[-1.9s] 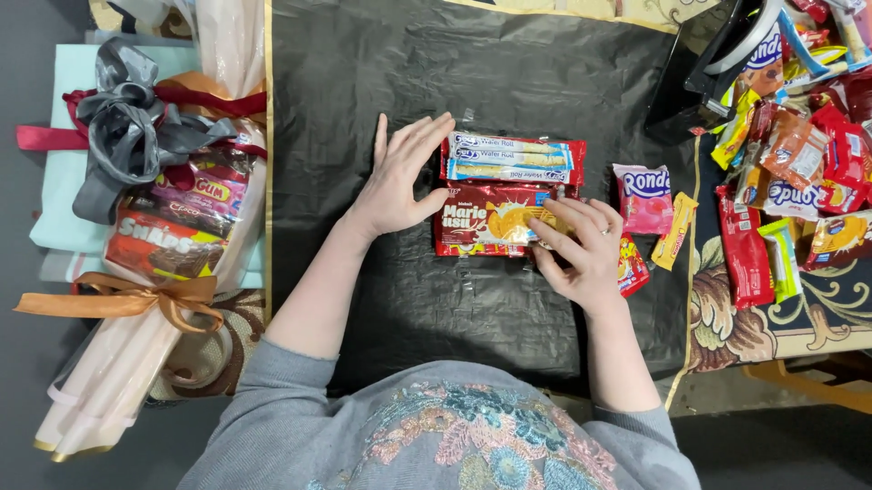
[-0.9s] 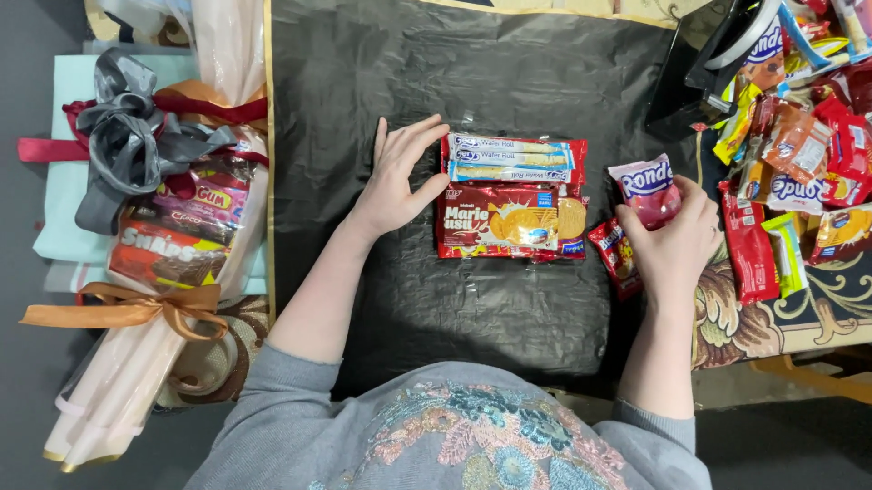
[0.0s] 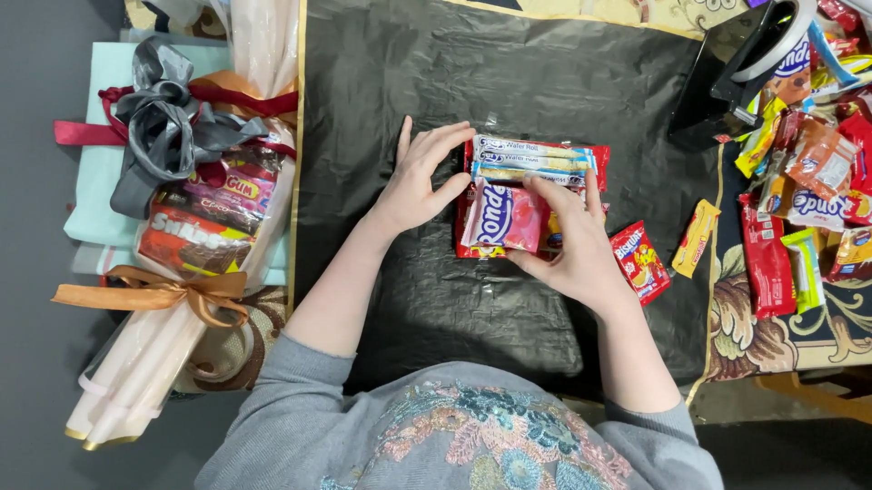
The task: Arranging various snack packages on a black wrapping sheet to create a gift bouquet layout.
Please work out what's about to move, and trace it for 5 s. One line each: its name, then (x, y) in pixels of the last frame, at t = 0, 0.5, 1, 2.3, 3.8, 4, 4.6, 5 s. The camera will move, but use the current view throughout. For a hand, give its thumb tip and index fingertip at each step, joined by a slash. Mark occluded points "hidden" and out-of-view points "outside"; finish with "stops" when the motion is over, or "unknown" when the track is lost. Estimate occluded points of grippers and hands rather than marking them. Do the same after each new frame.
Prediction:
pink Ronde packet: (505, 216) (641, 211) (653, 210) (585, 222) stops
Marie Susu biscuit packet: (519, 222) (520, 222) (524, 221) (480, 288) (716, 173) (693, 190) (671, 195) (671, 195)
left hand: (472, 175)/(476, 133) (490, 208)/(485, 140) (509, 244)/(516, 190) (534, 278)/(574, 224) (457, 187)/(462, 151) (434, 176)/(438, 141) stops
right hand: (509, 255)/(532, 179) (617, 236)/(692, 214) (632, 228)/(694, 216) (590, 244)/(620, 216) (737, 212)/(762, 203) (723, 216)/(742, 208) (744, 168)/(768, 168) (766, 184)/(772, 187)

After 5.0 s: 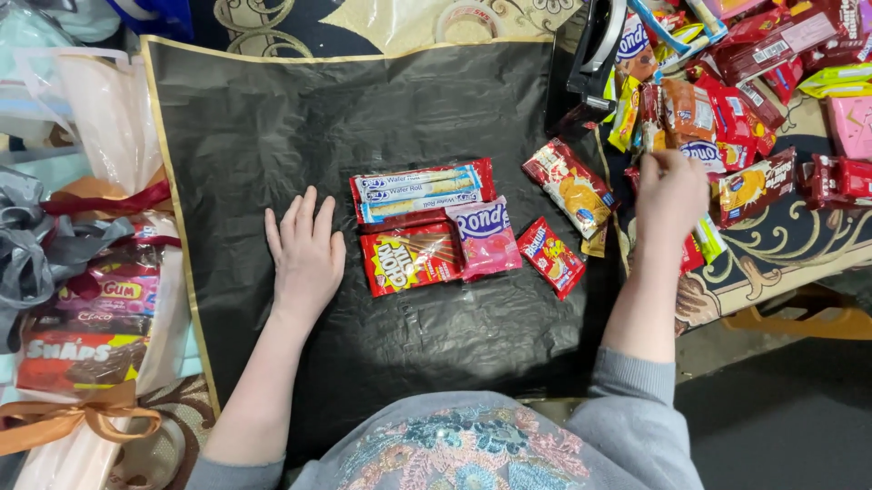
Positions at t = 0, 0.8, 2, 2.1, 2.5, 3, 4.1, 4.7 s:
long maroon biscuit pack: (773, 45) (773, 45) (773, 45) (773, 45) (773, 45) (816, 48) (826, 84) (826, 84)
small red snack packet: hidden hidden hidden hidden hidden (755, 38) (771, 47) (756, 37)
right hand: (646, 160)/(653, 161) (729, 154)/(739, 137) (743, 158)/(731, 127) (745, 154)/(732, 128) (741, 105)/(737, 73) (808, 102)/(789, 89) (785, 72)/(792, 56) (734, 84)/(739, 57)

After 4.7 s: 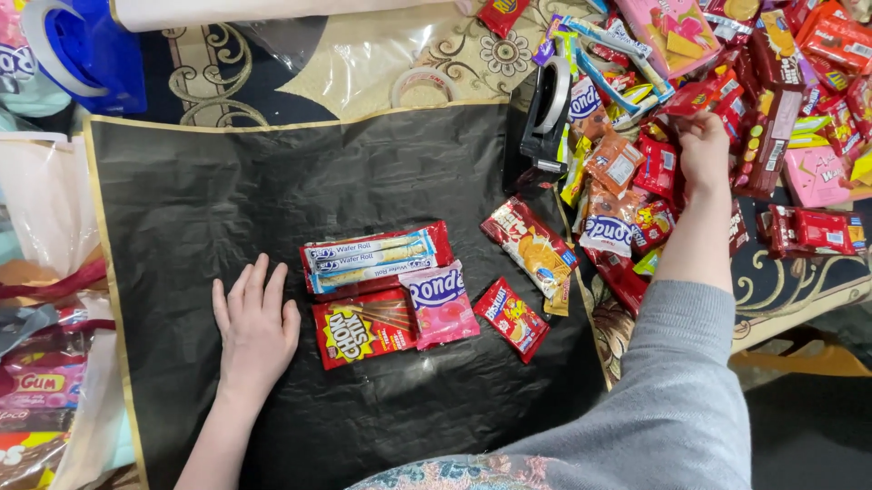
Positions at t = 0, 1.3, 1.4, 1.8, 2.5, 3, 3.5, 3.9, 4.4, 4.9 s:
brown Ronde packet: (609, 222) (609, 222) (609, 222) (609, 222) (609, 222) (609, 222) (608, 239) (649, 235) (651, 250) (503, 305)
small red snack packet: (700, 97) (688, 115) stops
orange and yellow Snaps packet: hidden (771, 102) (774, 108) (653, 177) (648, 186) (646, 181) stops
left hand: (287, 303)/(282, 266) (285, 304)/(279, 268) (284, 304)/(279, 268) (288, 304)/(280, 269) (286, 306)/(279, 271) (285, 307)/(279, 270) (286, 309)/(280, 273) (287, 310)/(281, 273) (288, 309)/(281, 273) (262, 304)/(265, 283)
right hand: (685, 139)/(687, 114) (774, 145)/(780, 136) (769, 151)/(775, 148) (682, 188)/(690, 164) (655, 200)/(654, 187) (644, 212)/(648, 201) (609, 223)/(632, 226) (646, 219)/(674, 206) (655, 220)/(677, 219) (542, 260)/(569, 234)

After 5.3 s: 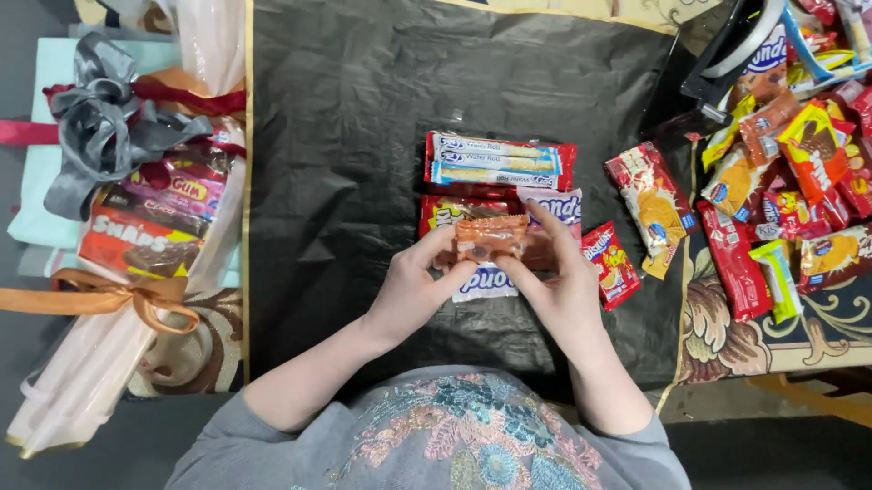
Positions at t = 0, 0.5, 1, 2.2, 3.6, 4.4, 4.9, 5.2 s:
brown Ronde packet: (489, 256) (460, 232) (455, 225) (459, 226) (448, 213) stops
left hand: (479, 265)/(476, 233) (450, 246)/(435, 225) (459, 255)/(454, 215) (451, 260)/(447, 213) (506, 249)/(512, 210) stops
right hand: (494, 258)/(529, 201) (455, 278)/(458, 244) (459, 256)/(466, 235) (470, 265)/(471, 241) (536, 231)/(567, 203) (518, 267)/(521, 263) (513, 277)/(517, 274) (515, 277)/(522, 280)

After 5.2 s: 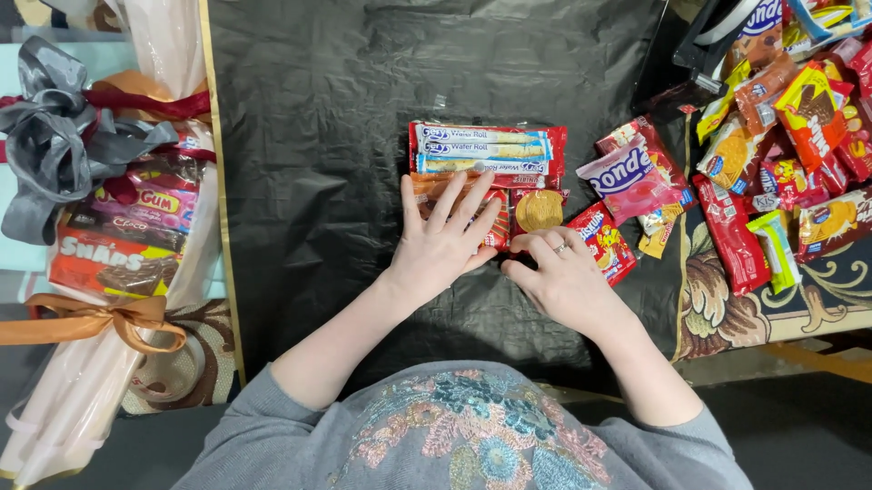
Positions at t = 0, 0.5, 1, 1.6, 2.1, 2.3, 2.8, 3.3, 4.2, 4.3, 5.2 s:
left hand: (496, 243)/(498, 201) (496, 243)/(499, 202) (494, 242)/(498, 201) (523, 294)/(526, 240) (522, 296)/(526, 240) (523, 295)/(525, 242) (510, 242)/(515, 224) (516, 202)/(516, 202) (510, 193)/(519, 188) (511, 191)/(521, 188) (505, 182)/(514, 187)
right hand: (508, 269)/(515, 270) (532, 254)/(527, 252) (541, 182)/(537, 187) (537, 190)/(535, 191) (566, 130)/(561, 136) (587, 131)/(579, 128) (552, 232)/(563, 219) (529, 204)/(534, 197) (542, 229)/(552, 203) (527, 232)/(553, 189) (515, 235)/(549, 189)

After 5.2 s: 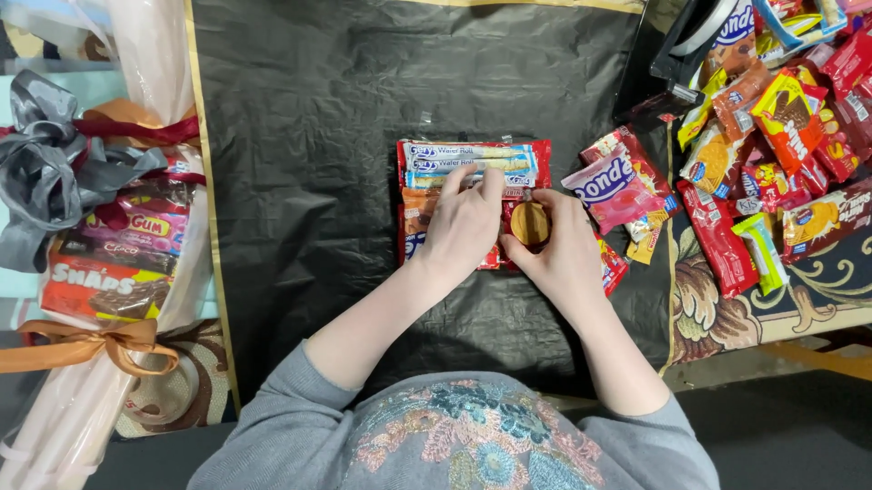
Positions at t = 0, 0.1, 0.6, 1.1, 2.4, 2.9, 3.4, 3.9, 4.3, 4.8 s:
small red packet with round biscuit picture: (529, 226) (530, 226) (535, 225) (533, 226) (543, 217) (556, 208) (550, 193) (549, 196) (566, 217) (619, 250)
left hand: (493, 191)/(502, 195) (490, 190)/(502, 195) (491, 192)/(502, 193) (498, 196)/(505, 198) (517, 191)/(517, 196) (510, 194)/(514, 197) stops
right hand: (505, 242)/(537, 197) (511, 243)/(525, 207) (525, 244)/(524, 210) (517, 251)/(523, 204) (547, 239)/(544, 219) (569, 194)/(584, 184) (526, 206)/(561, 163) (529, 203)/(545, 168) (547, 225)/(554, 183) (626, 255)/(616, 206)

